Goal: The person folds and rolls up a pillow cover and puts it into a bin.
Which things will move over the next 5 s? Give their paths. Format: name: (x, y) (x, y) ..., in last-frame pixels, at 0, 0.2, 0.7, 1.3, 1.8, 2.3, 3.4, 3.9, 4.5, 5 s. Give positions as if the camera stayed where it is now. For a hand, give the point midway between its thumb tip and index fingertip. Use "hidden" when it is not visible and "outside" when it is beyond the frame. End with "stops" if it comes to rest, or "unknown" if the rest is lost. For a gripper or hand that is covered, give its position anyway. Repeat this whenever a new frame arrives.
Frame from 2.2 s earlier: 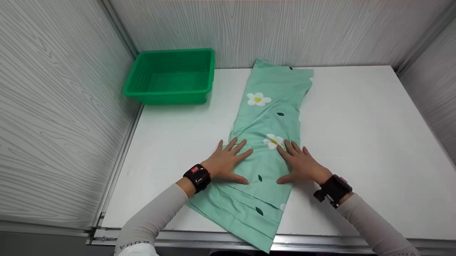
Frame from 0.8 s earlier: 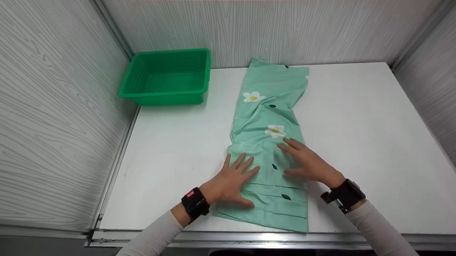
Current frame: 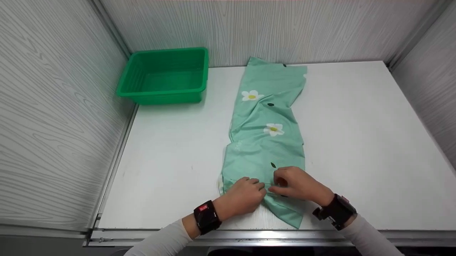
mint green floral pillow cover: (266, 139) (266, 138) (266, 129) (266, 129) (266, 128) (267, 129) (267, 127) (268, 125) (268, 127) (267, 132)
left hand: (256, 191) (257, 188) (259, 173) (264, 178) (247, 171) (255, 179) (242, 155) (239, 146) (238, 151) (232, 164)
right hand: (270, 184) (269, 191) (265, 191) (278, 170) (287, 170) (290, 165) (304, 158) (311, 151) (306, 150) (306, 174)

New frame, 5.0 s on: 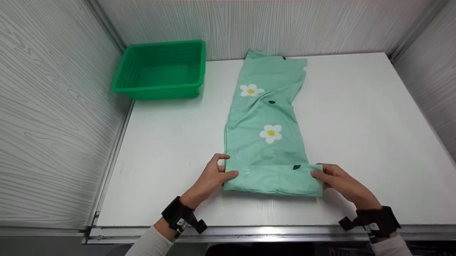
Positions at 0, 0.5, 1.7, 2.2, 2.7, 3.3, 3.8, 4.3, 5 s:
left hand: (231, 161) (229, 174) (249, 197) (247, 192) (240, 182) (234, 171) (243, 183) (243, 178) (239, 175)
right hand: (306, 171) (302, 181) (275, 195) (278, 188) (282, 183) (290, 172) (293, 169) (281, 175) (282, 176)

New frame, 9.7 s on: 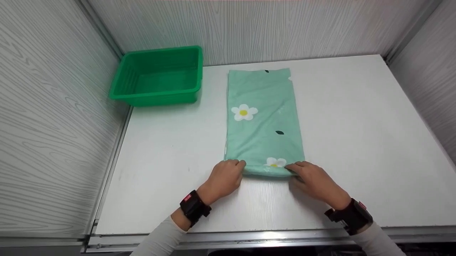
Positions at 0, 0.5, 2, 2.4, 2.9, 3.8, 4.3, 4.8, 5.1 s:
left hand: (237, 166) (237, 168) (242, 163) (241, 166) (245, 163) (251, 164) (250, 159) stops
right hand: (287, 170) (286, 170) (278, 170) (280, 165) (280, 163) (278, 155) (280, 151) (277, 154) (278, 157)

